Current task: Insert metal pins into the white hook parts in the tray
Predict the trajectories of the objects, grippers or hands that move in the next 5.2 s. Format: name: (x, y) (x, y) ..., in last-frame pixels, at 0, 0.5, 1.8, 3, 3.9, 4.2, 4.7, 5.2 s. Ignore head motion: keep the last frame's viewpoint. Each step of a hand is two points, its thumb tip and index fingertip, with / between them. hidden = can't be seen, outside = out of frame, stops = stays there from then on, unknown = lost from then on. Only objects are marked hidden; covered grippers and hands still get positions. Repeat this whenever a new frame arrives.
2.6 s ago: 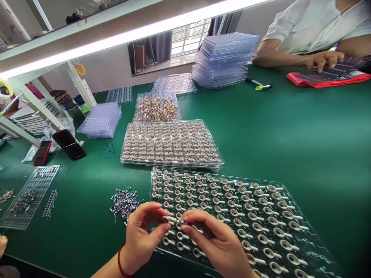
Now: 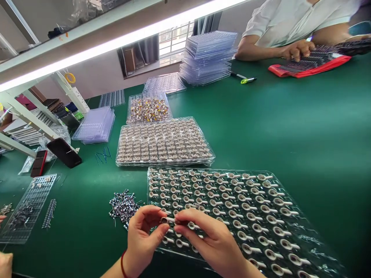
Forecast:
white hook part: (168, 220) (169, 222) (171, 227) (169, 225) (168, 226) (169, 228) stops
left hand: (167, 227)/(160, 212) (167, 231)/(161, 216) (169, 236)/(162, 223) (168, 234)/(157, 214) (172, 235)/(171, 227) (171, 233)/(170, 229) (172, 234)/(170, 234) (171, 234)/(173, 231)
right hand: (178, 225)/(177, 223) (179, 227)/(178, 227) (180, 228)/(177, 229) (176, 228)/(174, 229) (179, 227)/(173, 225) (180, 231)/(174, 230) stops

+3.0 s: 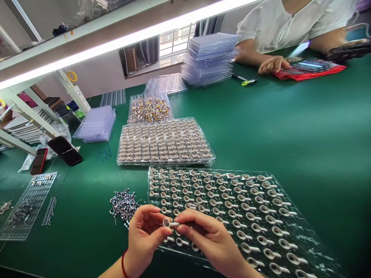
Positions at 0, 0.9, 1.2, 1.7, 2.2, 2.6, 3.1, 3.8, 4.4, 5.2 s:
small metal pin: hidden hidden hidden hidden hidden hidden (175, 226) (174, 228) (173, 222) (172, 216)
left hand: (169, 232)/(159, 212) (173, 233)/(172, 225) (173, 231)/(171, 227) (173, 231)/(171, 232) (172, 232)/(174, 229) (172, 232)/(173, 229) (170, 228)/(172, 229) (171, 231)/(171, 232) (172, 232)/(172, 231) (165, 216)/(170, 219)
right hand: (177, 226)/(175, 227) (180, 225)/(174, 223) (181, 229)/(175, 228) (182, 230)/(174, 229) (180, 230)/(174, 228) (181, 231)/(175, 230) (181, 230)/(176, 228) (179, 230)/(172, 229) (179, 231)/(173, 232) (178, 221)/(171, 211)

